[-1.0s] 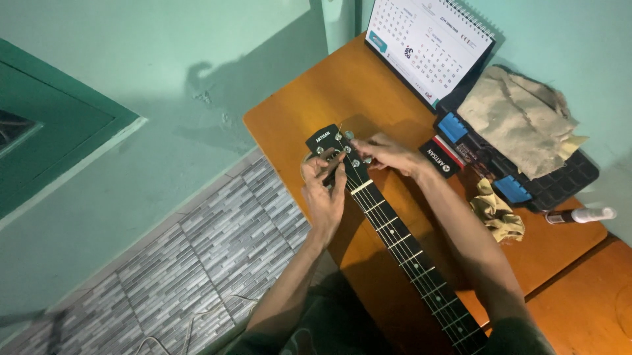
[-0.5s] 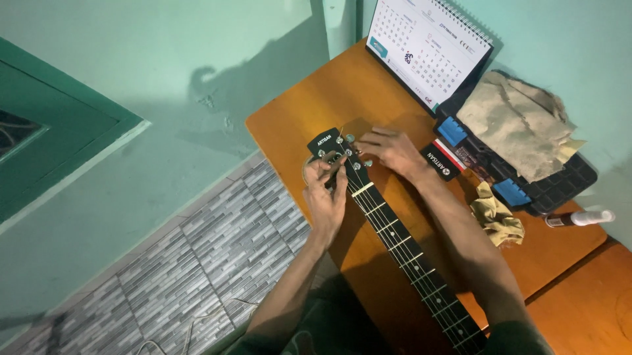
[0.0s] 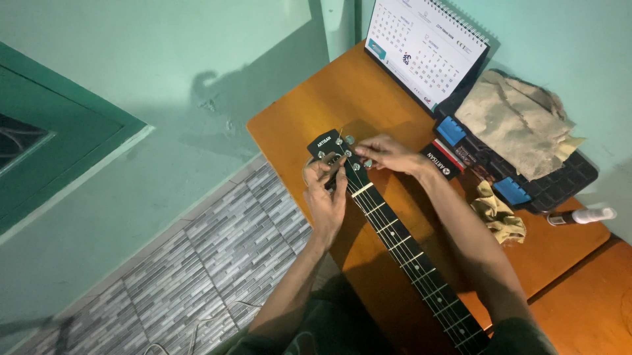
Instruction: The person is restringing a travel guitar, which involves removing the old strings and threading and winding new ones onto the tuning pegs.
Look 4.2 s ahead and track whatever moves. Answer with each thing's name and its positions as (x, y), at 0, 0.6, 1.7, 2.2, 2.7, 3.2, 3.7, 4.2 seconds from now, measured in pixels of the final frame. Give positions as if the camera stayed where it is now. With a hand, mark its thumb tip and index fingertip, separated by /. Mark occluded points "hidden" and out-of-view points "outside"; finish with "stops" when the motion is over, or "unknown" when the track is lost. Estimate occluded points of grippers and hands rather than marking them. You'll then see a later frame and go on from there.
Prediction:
right hand: (359, 151)/(360, 163) (357, 144)/(364, 167) (362, 152)/(360, 154) (365, 143)/(361, 150) (363, 153)/(362, 157) (356, 149)/(362, 162) (365, 153)/(358, 154) (358, 151)/(363, 165)

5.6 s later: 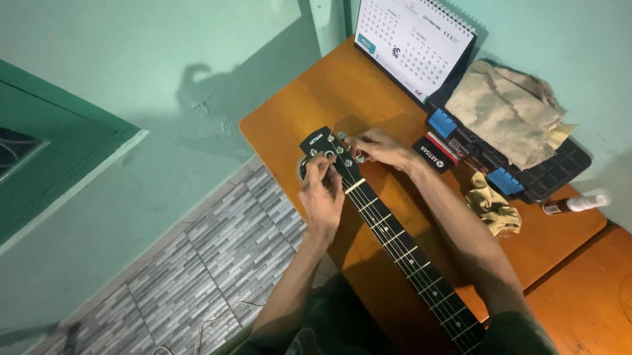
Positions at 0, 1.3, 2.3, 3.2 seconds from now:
left hand: (338, 175)/(329, 163) (334, 171)/(331, 170) (333, 176)/(332, 170) (336, 175)/(335, 175)
right hand: (347, 142)/(357, 160) (354, 150)/(346, 150) (353, 135)/(351, 150) (351, 151)/(346, 149)

